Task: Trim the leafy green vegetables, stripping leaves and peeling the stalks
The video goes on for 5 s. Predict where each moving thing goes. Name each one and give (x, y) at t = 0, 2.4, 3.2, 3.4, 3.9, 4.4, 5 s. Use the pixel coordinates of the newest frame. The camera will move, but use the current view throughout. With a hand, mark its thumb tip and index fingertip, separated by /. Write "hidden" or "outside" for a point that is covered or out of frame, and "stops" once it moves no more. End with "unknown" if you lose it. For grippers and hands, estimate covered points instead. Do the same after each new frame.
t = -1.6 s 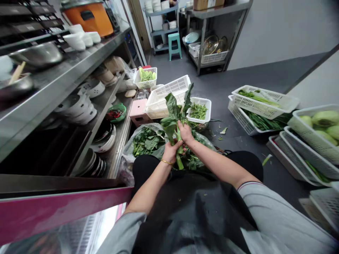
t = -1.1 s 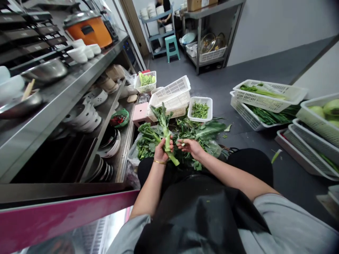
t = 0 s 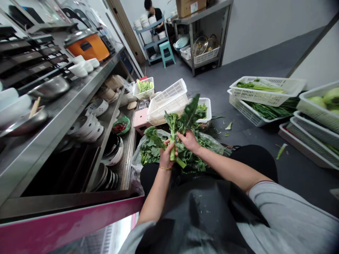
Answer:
thick leafy green stalk: (173, 137) hidden (176, 147) (176, 150) (174, 154) (170, 149) (167, 150)
slender leafy green stalk: (167, 150) hidden (172, 156) (173, 159) (178, 162) (170, 156) (168, 158)
right hand: (175, 135)/(177, 138) (173, 148)/(177, 149) (173, 133)/(176, 135) (176, 136)/(180, 139) (173, 144)/(177, 146) (183, 145)/(186, 145) (179, 144)/(180, 145)

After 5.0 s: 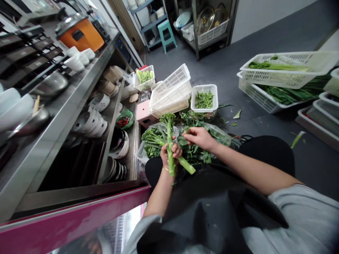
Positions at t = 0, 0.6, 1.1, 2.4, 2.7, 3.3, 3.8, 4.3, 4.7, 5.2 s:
thick leafy green stalk: (170, 145) (180, 144) (177, 145) (179, 146) (178, 142) (251, 122) hidden hidden hidden hidden
slender leafy green stalk: (172, 152) (168, 145) (164, 139) (183, 157) (178, 148) (190, 144) (199, 146) (180, 143) (183, 141) (185, 142)
right hand: (183, 138)/(184, 139) (180, 133)/(184, 132) (181, 150)/(184, 149) (184, 139)/(183, 136) (198, 99)/(206, 94) (242, 136)/(244, 139) (256, 128)/(249, 130) (183, 145)/(189, 148) (187, 152)/(189, 152) (184, 127)/(190, 132)

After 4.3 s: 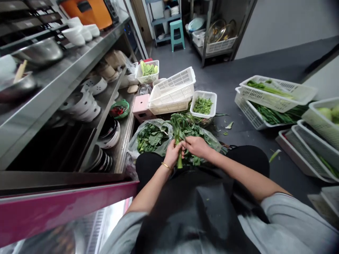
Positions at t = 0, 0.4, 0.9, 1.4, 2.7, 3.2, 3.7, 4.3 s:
slender leafy green stalk: (179, 142) (181, 141) (183, 142) (184, 134) (185, 147) (183, 147) (181, 149) (173, 147)
left hand: (184, 143)/(182, 141) (180, 143)/(180, 138) (183, 143)/(184, 141) (186, 144)/(183, 139) (187, 143)/(186, 145) (183, 141)/(188, 145) (183, 140)/(183, 145) (169, 136)/(174, 142)
right hand: (181, 144)/(185, 148) (183, 152)/(185, 152) (185, 127)/(189, 133) (190, 122)/(194, 131) (188, 139)/(188, 140) (191, 137)/(190, 136) (187, 134)/(188, 137) (185, 132)/(187, 135)

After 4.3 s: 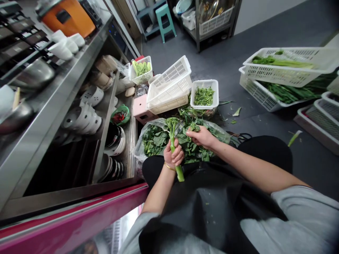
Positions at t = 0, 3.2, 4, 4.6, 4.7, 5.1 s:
short leafy green stalk: hidden (160, 142) (128, 124) (192, 122) (197, 125) (187, 126)
left hand: (168, 139)/(175, 144) (159, 138)/(160, 137) (114, 112)/(122, 112) (183, 115)/(188, 103) (174, 114)/(172, 101) (187, 129)/(192, 136)
right hand: (184, 134)/(187, 136) (223, 126)/(225, 128) (215, 131)/(212, 127) (193, 133)/(196, 134) (200, 133)/(204, 136) (188, 131)/(191, 134)

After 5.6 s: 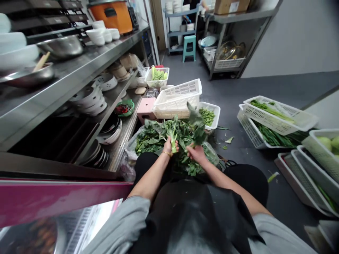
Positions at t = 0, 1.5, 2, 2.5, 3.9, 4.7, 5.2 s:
short leafy green stalk: (173, 138) (176, 142) (174, 141) (171, 141) (176, 145) (177, 151) (182, 150)
left hand: (171, 137)/(178, 141) (172, 137)/(177, 142) (173, 137)/(178, 142) (169, 137)/(174, 143) (175, 142)/(179, 148) (177, 144)/(180, 150) (182, 145)/(181, 144)
right hand: (185, 147)/(185, 151) (185, 135)/(184, 139) unknown

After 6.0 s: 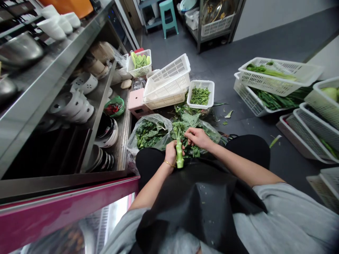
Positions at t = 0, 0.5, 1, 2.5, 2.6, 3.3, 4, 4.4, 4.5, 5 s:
short leafy green stalk: (179, 145) (186, 155) (176, 129) (177, 133) (174, 136) (174, 138) (175, 142) (178, 139) stops
left hand: (178, 144)/(182, 144) (181, 169)/(183, 163) (182, 140)/(174, 125) (180, 139)/(177, 129) (176, 138)/(175, 129) (176, 129)/(175, 133) (177, 135)/(174, 134) (178, 134)/(177, 133) (180, 135)/(176, 135) (176, 134)/(176, 136)
right hand: (184, 136)/(183, 137) (187, 154)/(182, 155) (185, 126)/(186, 126) (176, 137)/(177, 136) (179, 143)/(179, 139) (178, 145)/(180, 145) (178, 143)/(180, 142) (179, 128)/(187, 131) (178, 127)/(187, 129) (180, 131)/(182, 131)

